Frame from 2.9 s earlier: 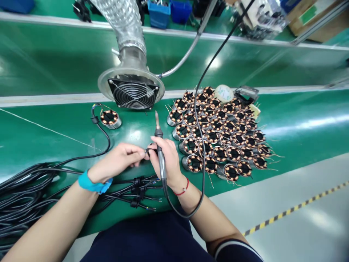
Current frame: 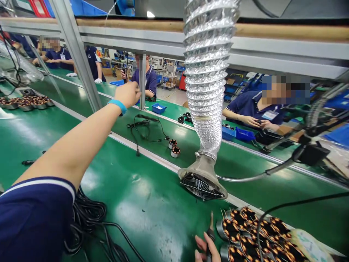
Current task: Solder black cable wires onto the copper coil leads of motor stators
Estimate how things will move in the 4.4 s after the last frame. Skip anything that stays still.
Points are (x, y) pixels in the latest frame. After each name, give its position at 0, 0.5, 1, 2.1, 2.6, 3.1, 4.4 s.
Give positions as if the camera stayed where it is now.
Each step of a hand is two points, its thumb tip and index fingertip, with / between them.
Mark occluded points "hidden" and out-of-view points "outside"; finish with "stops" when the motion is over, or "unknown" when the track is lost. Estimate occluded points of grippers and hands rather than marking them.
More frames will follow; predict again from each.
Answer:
grey soldering iron: hidden hidden (201, 261) outside outside outside outside
black power cable: (139, 131) (140, 130) (130, 133) stops
black power cable: hidden (64, 198) (64, 198) (68, 205) (93, 192) (114, 181) (114, 181)
black power cable: hidden hidden hidden (75, 232) (75, 232) (92, 220) (122, 240)
left hand: (140, 96)/(136, 91) (158, 152)/(157, 149) (163, 236)/(159, 236) (48, 211)/(78, 198) unknown

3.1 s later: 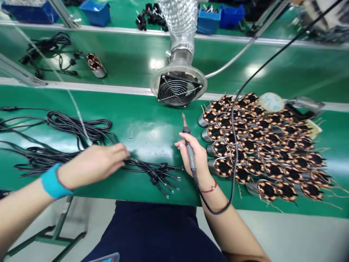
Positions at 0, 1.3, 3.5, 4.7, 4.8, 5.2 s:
grey soldering iron: (189, 147) (205, 148) (211, 145) (188, 142) (187, 144) (183, 134)
copper-wound motor stator: hidden hidden hidden (187, 138) (176, 137) (174, 137)
black power cable: (76, 125) (76, 125) (87, 127) (88, 124) (84, 123) (84, 123)
black power cable: (60, 159) (101, 156) (82, 149) stops
thin silver solder wire: (65, 87) (65, 87) (55, 115) (92, 91) stops
left hand: (122, 160)/(127, 157) (136, 150)/(131, 147) (84, 120)/(88, 115) (167, 154)/(165, 158) (166, 138)/(163, 146) (163, 129)/(161, 134)
right hand: (182, 145)/(179, 135) (197, 143)/(196, 131) (202, 142)/(202, 130) (186, 146)/(178, 139) (186, 147)/(176, 140) (171, 145)/(175, 127)

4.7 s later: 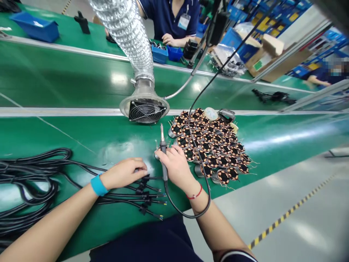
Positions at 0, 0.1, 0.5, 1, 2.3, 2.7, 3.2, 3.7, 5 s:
grey soldering iron: (164, 155) (163, 157) (158, 148) (163, 152) (173, 150) (175, 153) (176, 158) stops
copper-wound motor stator: (162, 151) (153, 153) (151, 153) (153, 154) (162, 149) (156, 155) stops
black power cable: (44, 162) (36, 162) (36, 162) (36, 162) (50, 160) (54, 161) (58, 160) (58, 160) (50, 159)
thin silver solder wire: (49, 124) (49, 124) (49, 124) (49, 124) (49, 124) (49, 124) (49, 124) (77, 123) (50, 148)
left hand: (147, 171)/(146, 175) (143, 156)/(142, 163) (140, 147)/(138, 152) (145, 144)/(144, 145) (152, 177)/(152, 177) (153, 166)/(149, 165) (150, 155)/(155, 163) (156, 161)/(154, 176) (141, 153)/(140, 156)
right hand: (162, 159)/(155, 153) (163, 160)/(153, 155) (149, 161)/(150, 144) (153, 162)/(153, 145) (166, 155)/(164, 141) (162, 160)/(167, 144) (161, 159)/(165, 145) (161, 162)/(165, 144) (167, 159)/(167, 143)

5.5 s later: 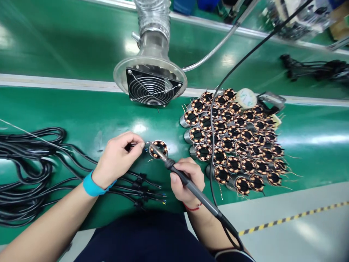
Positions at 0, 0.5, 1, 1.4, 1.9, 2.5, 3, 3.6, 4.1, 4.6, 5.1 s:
grey soldering iron: (185, 180) (185, 180) (184, 178) (184, 178) (186, 177) (188, 179) (190, 178) (164, 161) (168, 160) (179, 181) (179, 194)
black power cable: (38, 142) (42, 141) (44, 141) (46, 140) (46, 140) (49, 141) (47, 142) (26, 149) (20, 153) (30, 150) (46, 149)
thin silver solder wire: (44, 140) (51, 136) (54, 136) (56, 135) (58, 135) (61, 137) (58, 138) (30, 136) (22, 135) (35, 145) (60, 148)
left hand: (141, 143)/(142, 147) (141, 143)/(142, 146) (140, 143)/(142, 146) (140, 142)/(142, 146) (141, 143)/(142, 146) (140, 142)/(141, 145) (140, 142)/(142, 144) (134, 145)/(134, 150) (139, 152)/(145, 153) (138, 153)/(140, 157) (139, 152)/(140, 155)
right hand: (172, 173)/(174, 167) (172, 173)/(175, 166) (172, 172)/(174, 166) (171, 171)/(174, 165) (173, 172)/(176, 165) (174, 172)/(177, 166) (176, 173)/(180, 165) (154, 157)/(152, 139) (151, 154)/(157, 134) (168, 174)/(169, 158) (168, 188)/(167, 177)

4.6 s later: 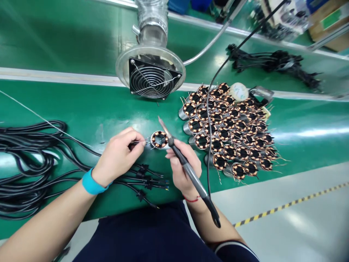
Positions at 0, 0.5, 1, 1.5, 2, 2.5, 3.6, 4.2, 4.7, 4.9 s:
grey soldering iron: (183, 162) (183, 174) (182, 174) (184, 173) (178, 159) (169, 149) (164, 146) (184, 174) (185, 181) (185, 180)
black power cable: (39, 135) (55, 133) (58, 133) (57, 134) (54, 134) (49, 134) (48, 136) (55, 137) (60, 136) (59, 135)
thin silver solder wire: (49, 124) (66, 130) (68, 130) (68, 129) (66, 129) (60, 126) (61, 124) (67, 128) (72, 130) (71, 129)
right hand: (173, 158)/(174, 142) (173, 171)/(171, 160) (172, 171)/(171, 160) (173, 170)/(173, 158) (167, 157)/(166, 140) (158, 147)/(159, 130) (156, 143)/(153, 128) (173, 171)/(174, 158) (174, 177)/(173, 169) (174, 176)/(173, 168)

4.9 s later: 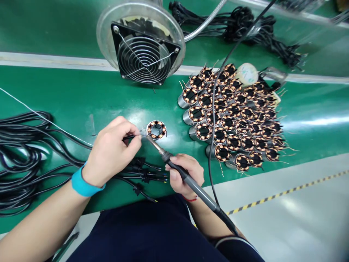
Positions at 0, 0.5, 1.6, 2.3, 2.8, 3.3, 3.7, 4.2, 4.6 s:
grey soldering iron: (183, 175) (184, 174) (181, 163) (172, 131) (167, 134) (161, 132) (161, 134) (164, 132) (160, 137)
black power cable: (28, 126) (29, 126) (28, 127) (19, 126) (20, 125) (18, 125) (20, 125) stops
thin silver solder wire: (45, 119) (45, 119) (45, 119) (37, 115) (37, 115) (24, 123) (28, 122) (32, 126) (29, 123)
left hand: (136, 136)/(138, 138) (136, 136)/(138, 138) (137, 136)/(138, 138) (136, 135)/(138, 138) (136, 135)/(137, 137) (133, 127)/(132, 135) (144, 133)/(145, 134) (147, 137)/(142, 139) (141, 129)/(138, 138)
right hand: (171, 170)/(170, 161) (172, 172)/(171, 161) (170, 159)/(172, 147) (157, 136)/(161, 114) (154, 139)/(152, 121) (151, 140)/(146, 119) (149, 143)/(146, 120) (150, 140)/(150, 121) (149, 140)/(144, 127)

